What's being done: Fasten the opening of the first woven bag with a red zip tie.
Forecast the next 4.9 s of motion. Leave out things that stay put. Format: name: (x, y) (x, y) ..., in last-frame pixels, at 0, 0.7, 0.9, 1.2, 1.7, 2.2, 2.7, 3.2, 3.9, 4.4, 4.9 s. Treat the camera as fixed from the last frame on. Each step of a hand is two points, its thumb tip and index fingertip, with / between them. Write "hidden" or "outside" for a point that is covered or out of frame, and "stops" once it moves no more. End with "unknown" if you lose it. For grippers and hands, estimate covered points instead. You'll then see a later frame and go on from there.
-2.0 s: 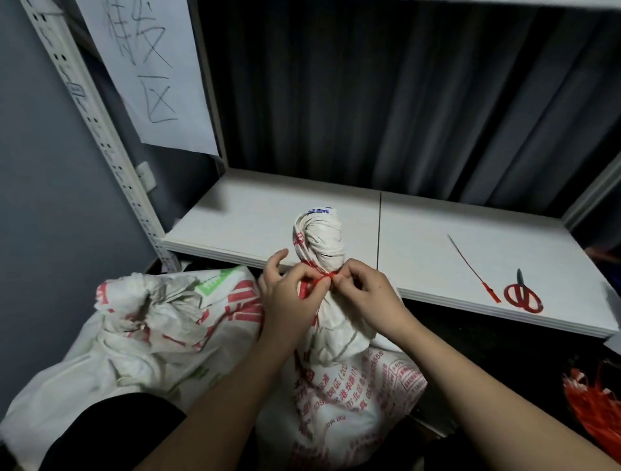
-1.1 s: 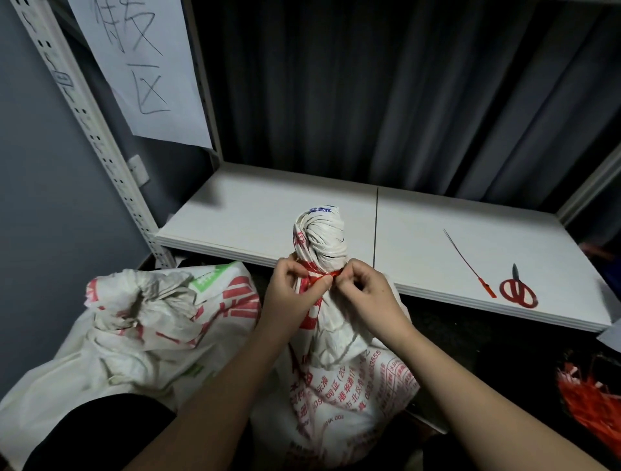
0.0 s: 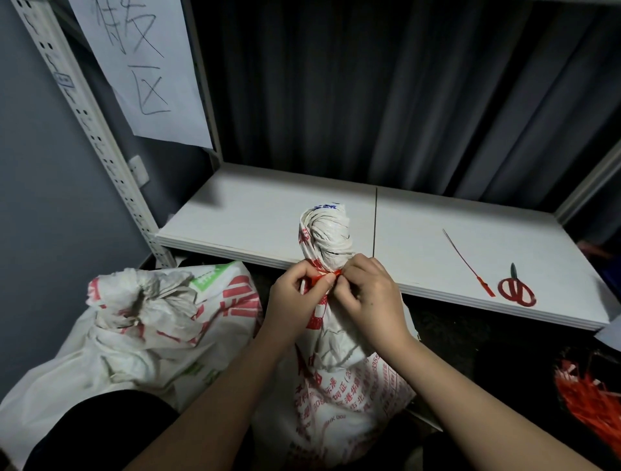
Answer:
red zip tie: (330, 274) (338, 277) (340, 279) (336, 287) (327, 276) (324, 277) (323, 280) (322, 276) (320, 278) stops
left hand: (334, 275)/(320, 285) (320, 271)/(316, 270) (323, 269)/(319, 271) (324, 279)/(322, 286) (325, 282)/(314, 284) (326, 277)/(315, 293) (322, 281)/(316, 291) (326, 277)/(320, 279) (322, 277)/(314, 286) (321, 280)/(315, 290) (321, 276)/(308, 288)
right hand: (341, 274)/(345, 288) (347, 276)/(346, 290) (348, 278)/(348, 293) (343, 286)/(349, 302) (336, 277)/(333, 290) (330, 276)/(338, 285) (332, 280)/(339, 292) (331, 276)/(341, 286) (330, 277)/(340, 292) (331, 285)/(342, 299) (324, 282)/(336, 287)

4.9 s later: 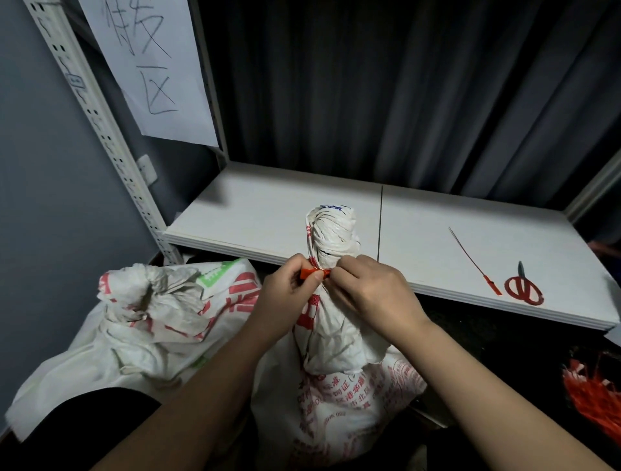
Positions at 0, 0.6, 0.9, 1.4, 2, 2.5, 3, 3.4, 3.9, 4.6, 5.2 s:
white woven bag with red print: (338, 357) (341, 370) (340, 368) (335, 354) (337, 359) (338, 362) (332, 351) (336, 359) (338, 365) (332, 359) (335, 361)
red zip tie: (320, 273) (320, 281) (320, 275) (311, 264) stops
left hand: (324, 271)/(312, 283) (323, 283)/(319, 289) (321, 276)/(316, 272) (312, 263)/(319, 269) (313, 264)/(312, 291) (309, 264)/(312, 287) (309, 260)/(310, 276) (314, 267)/(310, 285) (309, 264)/(311, 277) (314, 266)/(306, 282) (310, 262)/(308, 279)
right hand: (328, 277)/(340, 282) (332, 278)/(349, 295) (335, 273)/(346, 291) (321, 270)/(334, 274) (322, 265)/(333, 284) (321, 264)/(333, 284) (320, 265)/(334, 270) (320, 267)/(336, 282) (321, 267)/(335, 288) (319, 266)/(333, 276) (318, 265)/(331, 279)

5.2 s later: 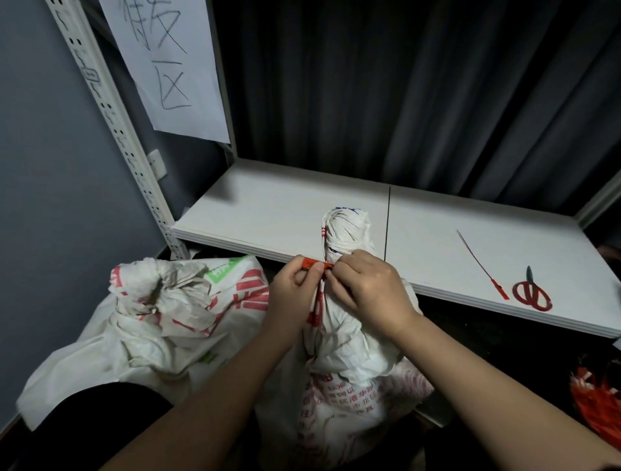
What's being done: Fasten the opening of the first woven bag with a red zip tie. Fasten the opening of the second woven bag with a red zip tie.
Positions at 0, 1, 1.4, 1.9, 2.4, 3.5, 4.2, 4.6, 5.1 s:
white woven bag with red print: (343, 361) (340, 355) (345, 355) (356, 323) stops
white woven bag with green and red print: (160, 337) (160, 337) (160, 337) (160, 337) (160, 337) (160, 337) (160, 337) (145, 378) (160, 358)
red zip tie: (320, 265) (340, 284) stops
red zip tie: (483, 268) (483, 268) (483, 268) (483, 268) (493, 263) (465, 212) (234, 191) (156, 240) (156, 248)
left hand: (321, 262)/(317, 278) (328, 278)/(329, 283) (333, 261)/(341, 258) (484, 249)/(487, 256) (474, 273)/(475, 277) (483, 229)/(487, 232) (193, 217)/(195, 225) (138, 332)/(105, 315) (157, 312)/(143, 305)
right hand: (329, 265)/(341, 279) (333, 297)/(354, 278) (384, 315)/(389, 291) (525, 287)/(525, 290) (515, 288)/(514, 290) (486, 235)/(479, 236) (275, 245)/(262, 248) (173, 296)/(173, 290) (170, 299)/(181, 265)

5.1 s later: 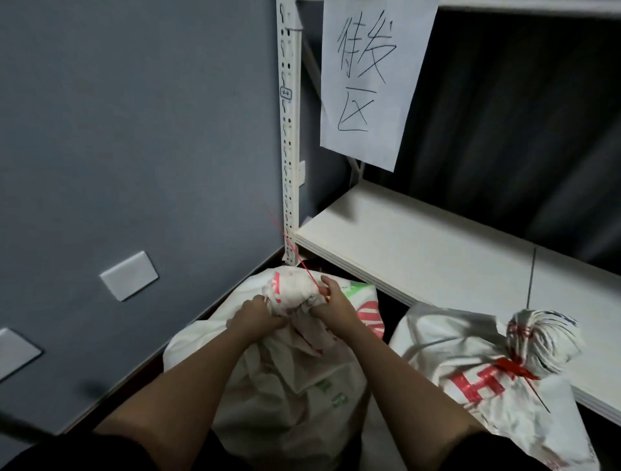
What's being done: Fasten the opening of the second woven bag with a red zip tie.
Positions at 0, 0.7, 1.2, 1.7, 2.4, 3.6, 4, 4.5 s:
white woven bag with green and red print: (286, 364) (285, 351) (290, 351) (289, 354) (286, 355) stops
red zip tie: (299, 255) (332, 224) (345, 219) (293, 228) hidden hidden hidden hidden
left hand: (293, 319)/(275, 304) (301, 286)/(273, 245) (323, 301)/(304, 248) (317, 280)/(309, 262) (310, 279)/(302, 265) (311, 277)/(278, 237) (316, 277)/(289, 242) (310, 272)/(283, 232)
right hand: (307, 310)/(318, 278) (294, 286)/(311, 263) (301, 295)/(312, 258) (307, 297)/(305, 270) (345, 255)/(336, 268) (329, 269)/(331, 253) (335, 269)/(332, 254) (309, 275)/(324, 258)

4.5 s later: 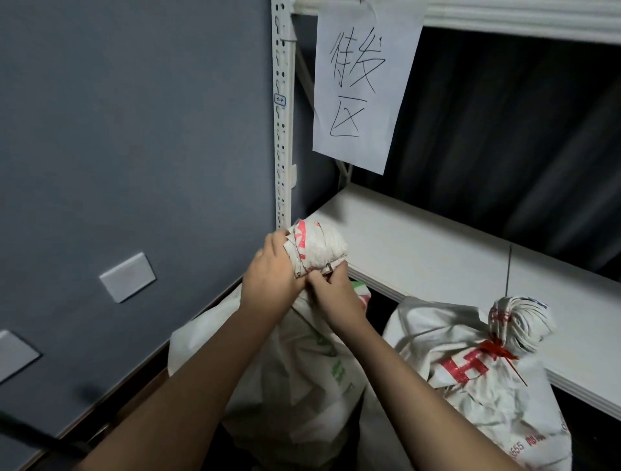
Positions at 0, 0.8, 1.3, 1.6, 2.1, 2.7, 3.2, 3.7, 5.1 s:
red zip tie: hidden (320, 280) (298, 286) (315, 277) (323, 276) (326, 278) (329, 278) (329, 278) (305, 275)
left hand: (311, 267)/(286, 231) (279, 271)/(269, 281) (278, 269)/(278, 272) (273, 258)/(284, 261) (279, 255)/(281, 260) (278, 255)/(285, 263) (288, 257)/(293, 259) (288, 258)/(290, 262) (285, 257)/(285, 263)
right hand: (311, 270)/(323, 255) (309, 268)/(321, 264) (303, 273)/(315, 263) (317, 283)/(308, 279) (317, 282)/(328, 277) (329, 273)/(325, 276) (334, 276)/(325, 273) (334, 276)/(329, 276) (311, 270)/(313, 290)

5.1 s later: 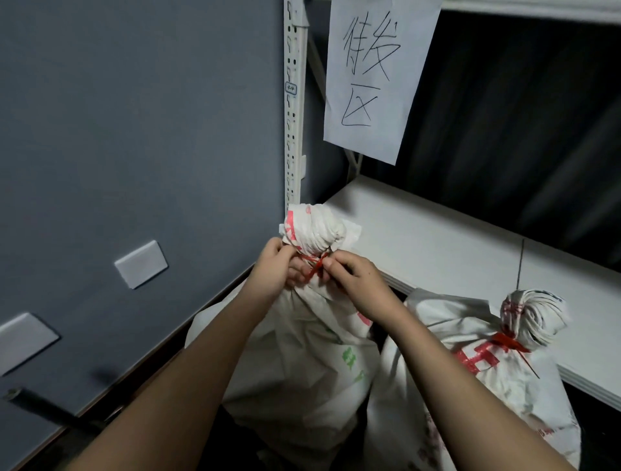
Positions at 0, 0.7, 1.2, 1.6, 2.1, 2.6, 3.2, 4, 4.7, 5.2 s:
left hand: (296, 245)/(297, 251) (320, 262)/(304, 277) (311, 258)/(296, 272) (314, 254)/(294, 272) (314, 267)/(307, 278) (314, 270)/(303, 279) (319, 267)/(314, 278) (312, 269)/(304, 279) (314, 266)/(305, 280) (313, 267)/(310, 281)
right hand: (323, 259)/(324, 279) (323, 258)/(319, 275) (325, 263)/(329, 284) (327, 264)/(331, 284) (327, 261)/(329, 264) (326, 264)/(328, 275) (333, 277)/(332, 294) (331, 281)/(329, 298) (323, 264)/(332, 275) (328, 264)/(336, 285)

